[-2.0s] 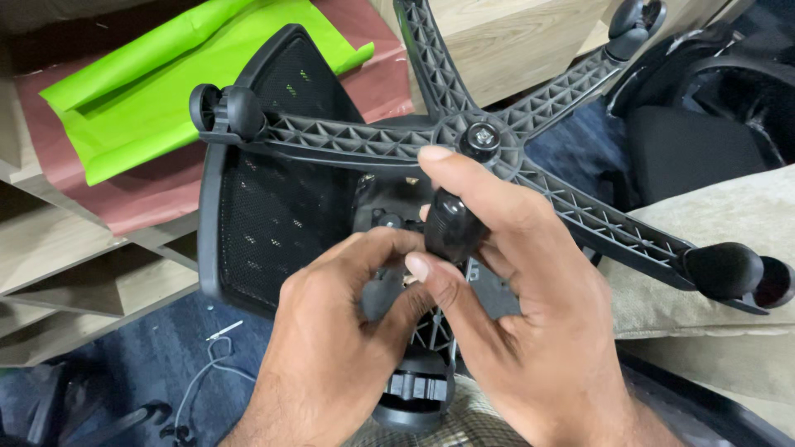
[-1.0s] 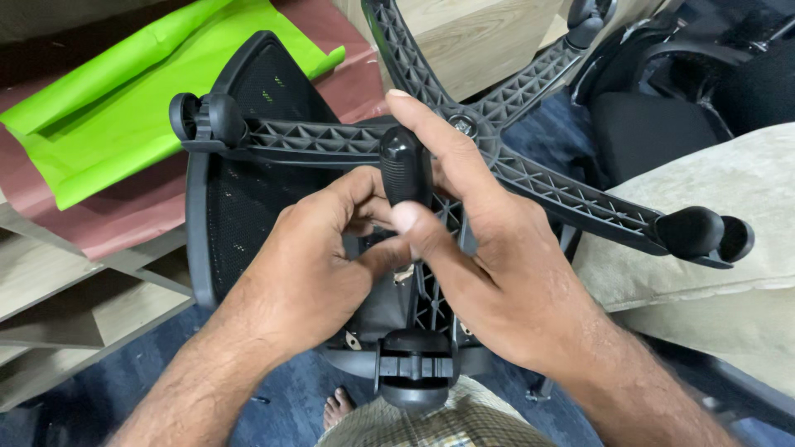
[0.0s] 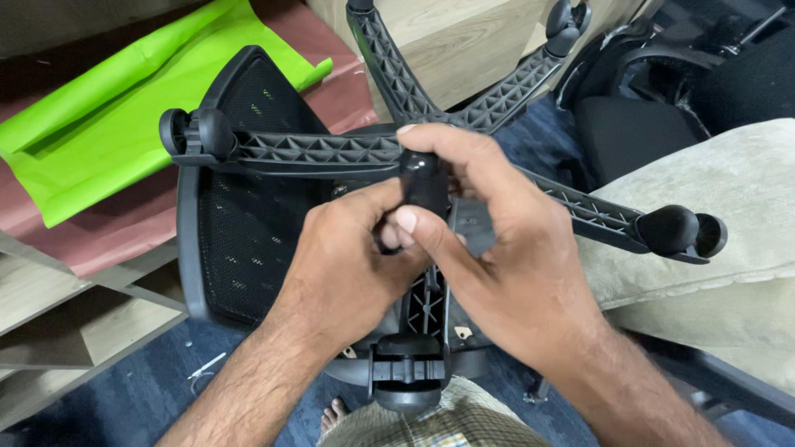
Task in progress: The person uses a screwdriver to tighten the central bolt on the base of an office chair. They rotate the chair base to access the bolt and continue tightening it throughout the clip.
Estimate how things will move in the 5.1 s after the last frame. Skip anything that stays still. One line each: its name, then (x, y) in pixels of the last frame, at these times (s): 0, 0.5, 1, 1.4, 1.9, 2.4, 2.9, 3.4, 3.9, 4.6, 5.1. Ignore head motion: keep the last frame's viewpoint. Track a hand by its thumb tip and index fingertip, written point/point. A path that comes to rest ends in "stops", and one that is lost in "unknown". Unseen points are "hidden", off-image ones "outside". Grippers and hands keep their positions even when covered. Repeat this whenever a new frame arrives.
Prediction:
black-handled screwdriver: (424, 189) (448, 180) (454, 178) (457, 181) (463, 186) (456, 192) (451, 160) (395, 188) (408, 179) (401, 179) (418, 178)
left hand: (423, 249)/(428, 206) (428, 255)/(415, 217) (448, 239)/(448, 199) (453, 236)/(457, 213) (454, 250)/(462, 223) (443, 259)/(462, 221) (446, 238)/(453, 190) (404, 245)/(393, 216) (402, 249)/(398, 205) (419, 240)/(414, 211) (422, 251)/(406, 226)
right hand: (408, 221)/(418, 136) (418, 206)/(424, 122) (425, 196)/(430, 122) (440, 200)/(429, 130) (442, 203)/(436, 142) (425, 219)/(428, 143) (423, 202)/(437, 103) (381, 222)/(375, 140) (375, 210)/(372, 127) (384, 206)/(376, 129) (389, 204)/(386, 128)

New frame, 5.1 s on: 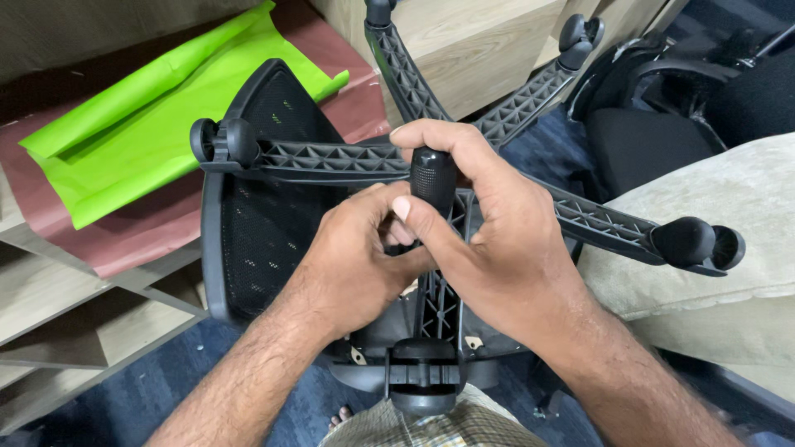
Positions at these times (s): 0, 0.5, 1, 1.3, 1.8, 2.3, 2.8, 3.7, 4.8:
black-handled screwdriver: (432, 184) (431, 185) (422, 184) (429, 183) (435, 154) (424, 179) (404, 181) (425, 175) (488, 178)
black five-legged chair base with casters: (456, 156) (456, 156) (456, 156) (456, 156) (456, 156) (456, 156) (456, 156) (427, 145) (494, 153)
left hand: (435, 255)/(420, 230) (442, 249)/(429, 207) (428, 253)/(422, 215) (441, 259)/(448, 240) (446, 232)/(446, 207) (446, 237)/(438, 195) (426, 242)/(424, 200) (417, 238)/(425, 193) (475, 243)/(462, 170)
right hand: (406, 208)/(404, 135) (404, 211)/(400, 139) (407, 216)/(405, 141) (411, 213)/(403, 135) (406, 188)/(415, 93) (396, 202)/(402, 135) (376, 203)/(377, 136) (400, 189)/(394, 134) (450, 177)/(463, 142)

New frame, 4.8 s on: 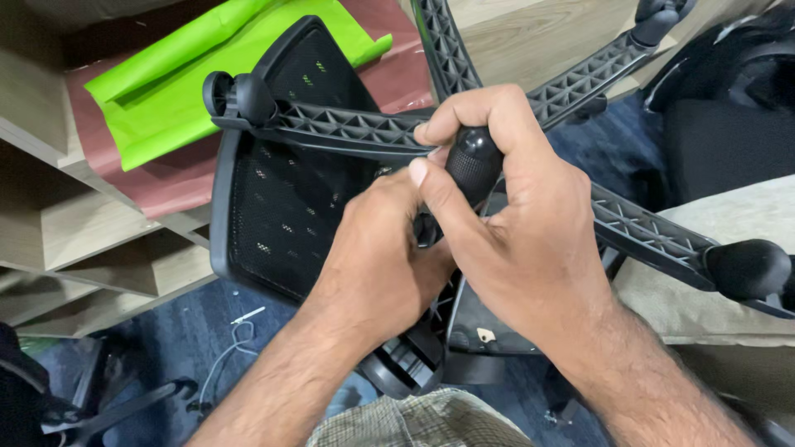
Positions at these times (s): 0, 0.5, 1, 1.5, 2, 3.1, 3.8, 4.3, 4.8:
black-handled screwdriver: (472, 170) (480, 176) (475, 166) (444, 164) (445, 151) (480, 137) (447, 139) (457, 136) (474, 134)
black five-legged chair base with casters: (482, 142) (489, 144) (489, 144) (489, 144) (489, 144) (451, 115) (440, 130) (453, 128) (479, 126)
left hand: (455, 242)/(451, 157) (457, 238)/(453, 176) (453, 238)/(457, 186) (447, 234)/(434, 173) (453, 215)/(450, 160) (470, 217)/(444, 189) (445, 221)/(469, 187) (462, 220)/(479, 171) (480, 208)/(489, 163)
right hand: (422, 164)/(437, 125) (442, 173)/(448, 120) (447, 179)/(437, 115) (412, 186)/(410, 105) (443, 187)/(434, 86) (436, 158)/(448, 77) (409, 162)/(426, 78) (423, 168)/(440, 77) (448, 160)/(458, 77)

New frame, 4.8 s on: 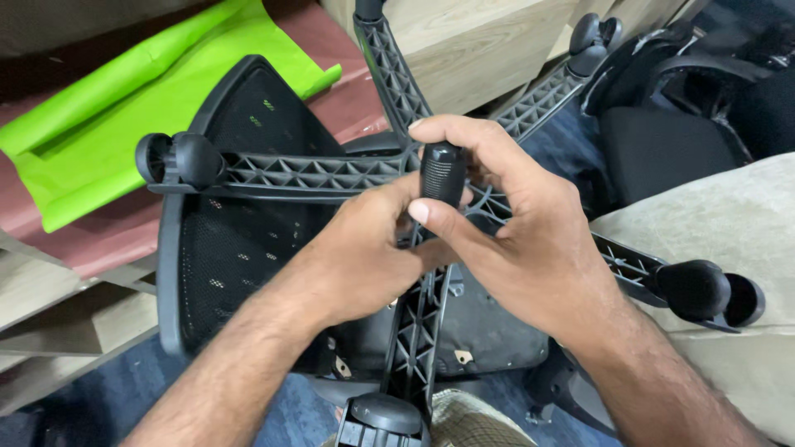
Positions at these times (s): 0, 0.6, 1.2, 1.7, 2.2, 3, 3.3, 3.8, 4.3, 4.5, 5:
black-handled screwdriver: (442, 180) (438, 185) (431, 186) (430, 152) (408, 166) (415, 162) (418, 155) (419, 154) (416, 185) (416, 180) (418, 169)
black five-legged chair base with casters: (447, 173) (466, 164) (448, 172) stops
left hand: (454, 249)/(458, 202) (437, 264)/(455, 227) (434, 251)/(443, 227) (444, 233)/(437, 183) (433, 229)/(423, 180) (421, 225)/(422, 202) (422, 222)/(407, 212) (426, 223)/(420, 186) (418, 247)/(424, 218) (418, 244)/(417, 213) (420, 234)/(423, 205)
right hand: (420, 211)/(423, 131) (422, 217)/(416, 135) (421, 224)/(408, 129) (407, 194)/(418, 86) (385, 203)/(384, 107) (402, 194)/(393, 112) (402, 191)/(401, 107) (417, 197)/(408, 105) (396, 219)/(398, 139) (410, 205)/(391, 133) (415, 191)/(386, 118)

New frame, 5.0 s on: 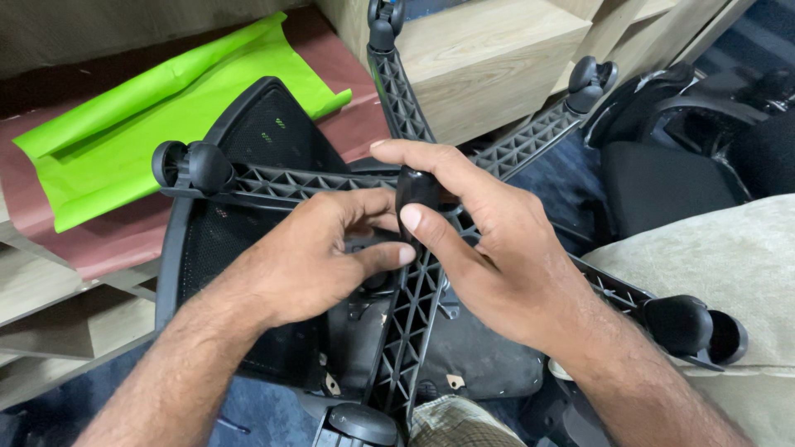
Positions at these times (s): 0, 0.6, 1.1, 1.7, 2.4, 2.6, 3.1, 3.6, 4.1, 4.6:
black-handled screwdriver: (416, 195) (402, 189) (409, 223) (393, 209) (403, 202) (406, 210) (405, 205) (431, 178) (430, 210) (424, 210)
black five-legged chair base with casters: (437, 199) (437, 199) (437, 199) (437, 199) (437, 199) (437, 199) (437, 199) (437, 199) (437, 199) (453, 205)
left hand: (416, 257)/(421, 228) (413, 250)/(393, 225) (414, 279)/(403, 271) (410, 267)/(398, 224) (408, 278)/(410, 239) (405, 275)/(402, 236) (402, 272)/(388, 249) (435, 257)/(415, 218) (431, 273)/(410, 243) (422, 271)/(411, 237)
right hand: (412, 216)/(388, 147) (395, 213)/(375, 145) (381, 252)/(377, 198) (380, 242)/(389, 166) (396, 231)/(392, 158) (386, 239)/(383, 165) (398, 244)/(387, 152) (402, 219)/(412, 114) (404, 243)/(408, 163) (409, 238)/(403, 167)

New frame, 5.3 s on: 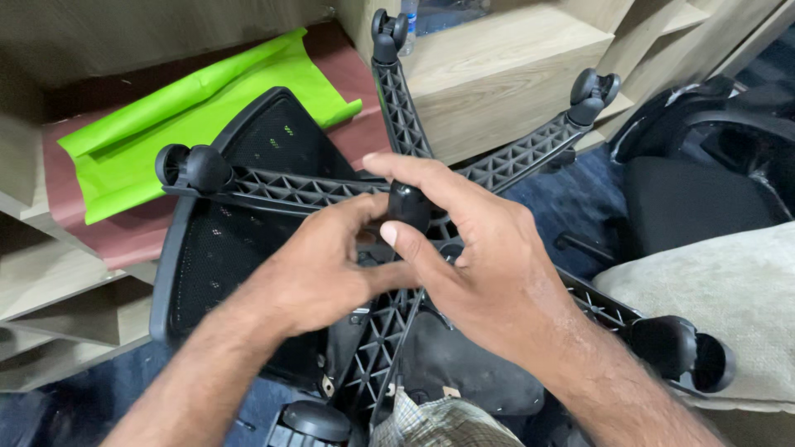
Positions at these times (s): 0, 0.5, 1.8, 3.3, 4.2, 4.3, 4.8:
black-handled screwdriver: (409, 207) (400, 203) (401, 213) (361, 168) (355, 203) stops
black five-legged chair base with casters: (437, 206) (435, 200) (392, 224) (354, 219) stops
left hand: (419, 273)/(414, 231) (431, 278)/(414, 231) (397, 283)/(413, 268) (365, 246)/(370, 218) (369, 256)/(368, 217) (370, 255)/(364, 221) (374, 257)/(379, 217)
right hand: (394, 234)/(381, 163) (389, 233)/(365, 148) (371, 241)/(375, 154) (326, 211)/(327, 105) (316, 231)/(299, 161) (321, 234)/(304, 165) (326, 234)/(311, 167)

